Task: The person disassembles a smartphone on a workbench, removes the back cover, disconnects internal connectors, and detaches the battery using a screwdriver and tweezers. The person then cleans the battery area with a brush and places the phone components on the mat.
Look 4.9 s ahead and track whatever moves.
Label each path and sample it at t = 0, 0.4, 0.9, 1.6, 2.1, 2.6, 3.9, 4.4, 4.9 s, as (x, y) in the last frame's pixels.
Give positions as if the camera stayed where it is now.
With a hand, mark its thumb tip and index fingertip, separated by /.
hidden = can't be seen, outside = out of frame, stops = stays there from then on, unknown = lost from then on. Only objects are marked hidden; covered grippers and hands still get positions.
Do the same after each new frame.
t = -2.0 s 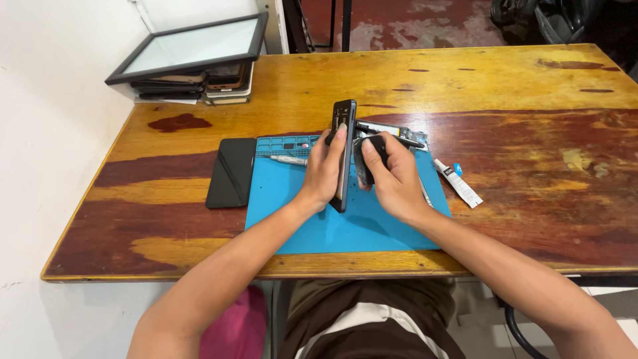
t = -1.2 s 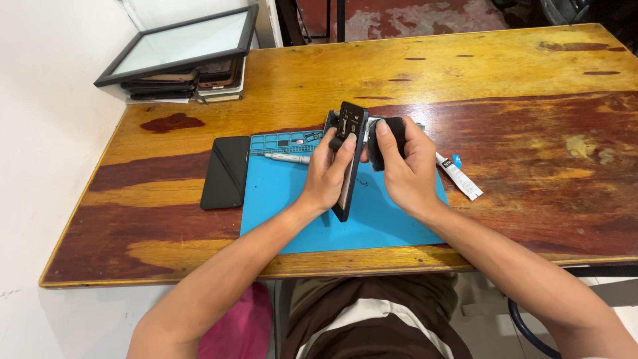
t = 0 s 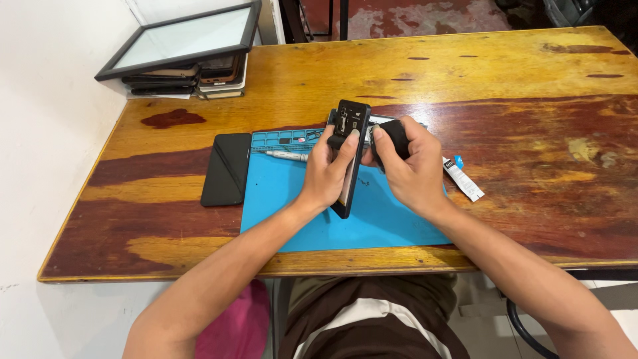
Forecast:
smartphone with exposed battery: (350, 158) (351, 160) (352, 158) (354, 157) (353, 157) (353, 158) (329, 138) (323, 135) (316, 128)
black pry card with yellow icons: (391, 142) (390, 144) (390, 145) (395, 148) (393, 147) (393, 147) (352, 170) (348, 175) (341, 195)
left hand: (354, 137)/(360, 136) (357, 140)/(360, 141) (356, 136)/(360, 138) (358, 135)/(361, 141) (355, 134)/(360, 141) (359, 135)/(364, 139) (322, 110)/(338, 130) (313, 107)/(330, 136) (303, 98)/(323, 127)
right hand: (375, 131)/(376, 141) (376, 134)/(372, 141) (376, 132)/(375, 144) (382, 134)/(381, 143) (380, 134)/(377, 144) (380, 133)/(377, 143) (343, 177)/(350, 190) (337, 183)/(343, 196) (330, 208)/(338, 208)

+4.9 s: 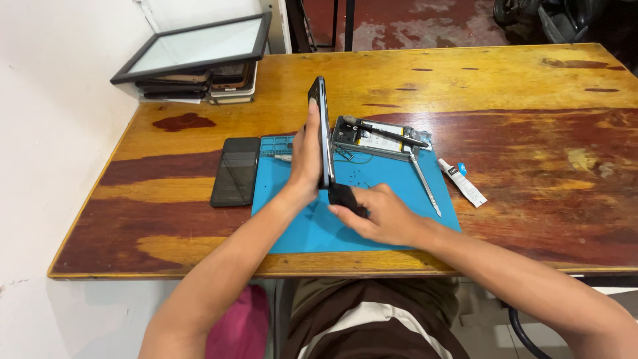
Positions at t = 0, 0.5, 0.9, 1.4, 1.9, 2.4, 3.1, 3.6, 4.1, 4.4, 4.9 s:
smartphone with exposed battery: (322, 134) (330, 125) (324, 128) (325, 131) (311, 123) (308, 127) (323, 140) (334, 150) (337, 152) (345, 154) (355, 156)
black pry card with yellow icons: (346, 199) (361, 172) (352, 178) (349, 186) (343, 184) (338, 218) (332, 246) stops
left hand: (310, 104)/(329, 134) (315, 109)/(337, 117) (322, 116)/(323, 112) (319, 121)/(328, 122) (307, 108)/(334, 106) (302, 99)/(309, 115) (325, 118)/(321, 124) (339, 126)/(334, 130) (341, 128)/(336, 132) (354, 138)/(345, 131) (373, 151)/(349, 135)
right hand: (334, 212)/(343, 212) (350, 178)/(355, 181) (340, 186)/(339, 194) (336, 191)/(332, 201) (334, 191)/(335, 202) (334, 233)/(350, 221) (348, 197)/(342, 178) (351, 187)/(350, 160) (355, 172)/(354, 150) (362, 163)/(361, 144) (383, 146)/(380, 129)

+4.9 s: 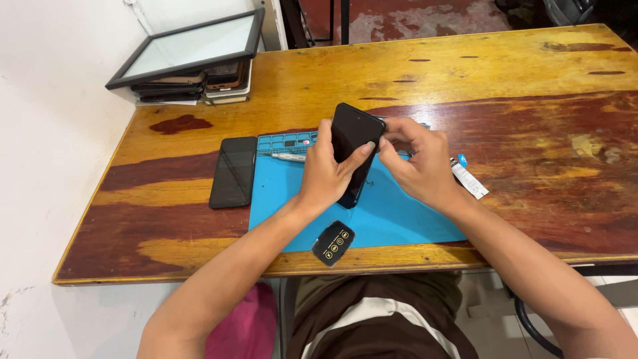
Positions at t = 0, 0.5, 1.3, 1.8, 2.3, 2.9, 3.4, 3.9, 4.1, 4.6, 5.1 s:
smartphone with exposed battery: (354, 152) (358, 152) (352, 151) (326, 144) (317, 138) (314, 140) (312, 139) (303, 140) (302, 140) (307, 137) (309, 138)
black phone back frame: hidden hidden (376, 153) (354, 149) (445, 146) (454, 164) (459, 172) stops
left hand: (372, 145)/(347, 130) (377, 152)/(346, 130) (377, 170)/(350, 124) (338, 130)/(334, 120) (327, 121)/(330, 120) (313, 122)/(332, 115) (308, 123)/(337, 111) (276, 93)/(329, 98) (273, 95)/(328, 101) (279, 93)/(333, 97) (301, 113)/(331, 99)
right hand: (381, 140)/(377, 123) (386, 138)/(375, 118) (391, 119)/(381, 109) (395, 114)/(385, 109) (459, 98)/(454, 99) (452, 135)/(454, 126) (445, 120)/(456, 113) (362, 202)/(363, 195) (367, 194)/(366, 187) (412, 355)/(389, 358) (347, 256)/(334, 223)

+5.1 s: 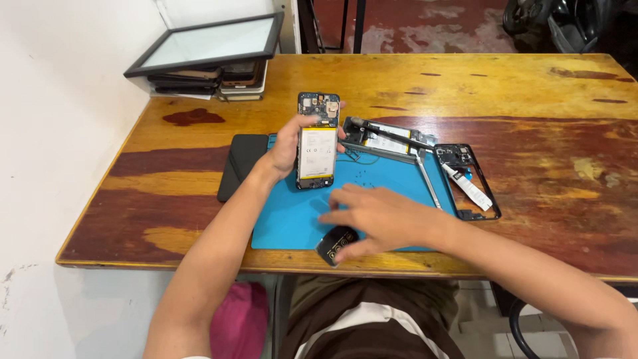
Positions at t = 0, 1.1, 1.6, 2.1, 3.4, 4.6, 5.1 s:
smartphone with exposed battery: (317, 142) (305, 131) (302, 135) (307, 140) (302, 142) stops
black pry card with yellow icons: (337, 244) (343, 232) stops
silver metal tweezers: (428, 182) (428, 182) (432, 187) (410, 163) (355, 179) stops
left hand: (312, 116)/(342, 105) (296, 124)/(322, 91) (301, 128)/(319, 101) (306, 138)/(323, 109) (301, 138)/(317, 113) (300, 133)/(312, 113) (301, 132)/(310, 112)
right hand: (347, 260)/(336, 227) (374, 153)/(374, 141) (415, 172)/(428, 167) (392, 152)/(399, 153) (346, 192)/(342, 186) stops

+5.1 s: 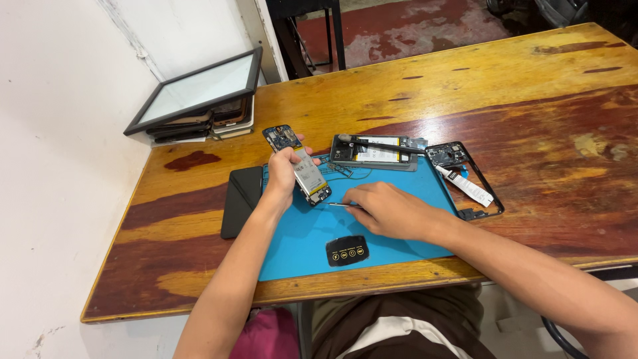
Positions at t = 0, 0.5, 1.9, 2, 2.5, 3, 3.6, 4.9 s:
smartphone with exposed battery: (298, 166) (298, 166) (296, 165) (297, 164) (302, 161) (309, 173) (311, 173) (315, 175)
silver metal tweezers: (343, 205) (345, 203) (349, 178) (369, 156) (362, 163) (350, 158) stops
left hand: (296, 155)/(303, 135) (296, 154)/(302, 134) (295, 151)/(301, 133) (295, 151)/(301, 133) (296, 157)/(317, 123) (299, 165)/(332, 144) (305, 146)/(338, 144) (311, 170)/(343, 148)
right hand: (348, 212)/(346, 205) (350, 210)/(348, 203) (354, 182)/(355, 177) (370, 162)/(375, 159) (374, 169)/(371, 162) (364, 167)/(357, 154) (363, 167)/(363, 161) (363, 166)/(360, 168)

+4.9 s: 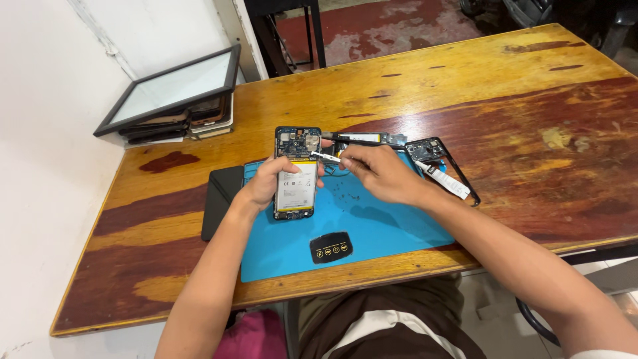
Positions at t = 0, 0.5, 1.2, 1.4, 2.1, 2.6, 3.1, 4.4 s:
smartphone with exposed battery: (297, 174) (292, 172) (283, 170) (284, 170) (288, 169) (290, 171) stops
silver metal tweezers: (332, 159) (430, 105) (375, 124) (371, 143) (367, 130) (331, 156) stops
black-handled cleaning brush: (363, 142) (363, 142) (353, 116) (346, 144) (352, 152) (341, 146) (340, 147) (349, 150)
left hand: (293, 168)/(325, 146) (294, 150)/(316, 141) (288, 139)/(312, 144) (298, 150)/(310, 144) (302, 159)/(315, 143) (310, 166)/(319, 147) stops
right hand: (345, 163)/(342, 165) (416, 109)/(428, 109) (378, 133)/(384, 123) (368, 149)/(374, 139) (371, 138)/(370, 128) (344, 162)/(337, 154) (343, 162)/(337, 154) (342, 163)/(339, 162)

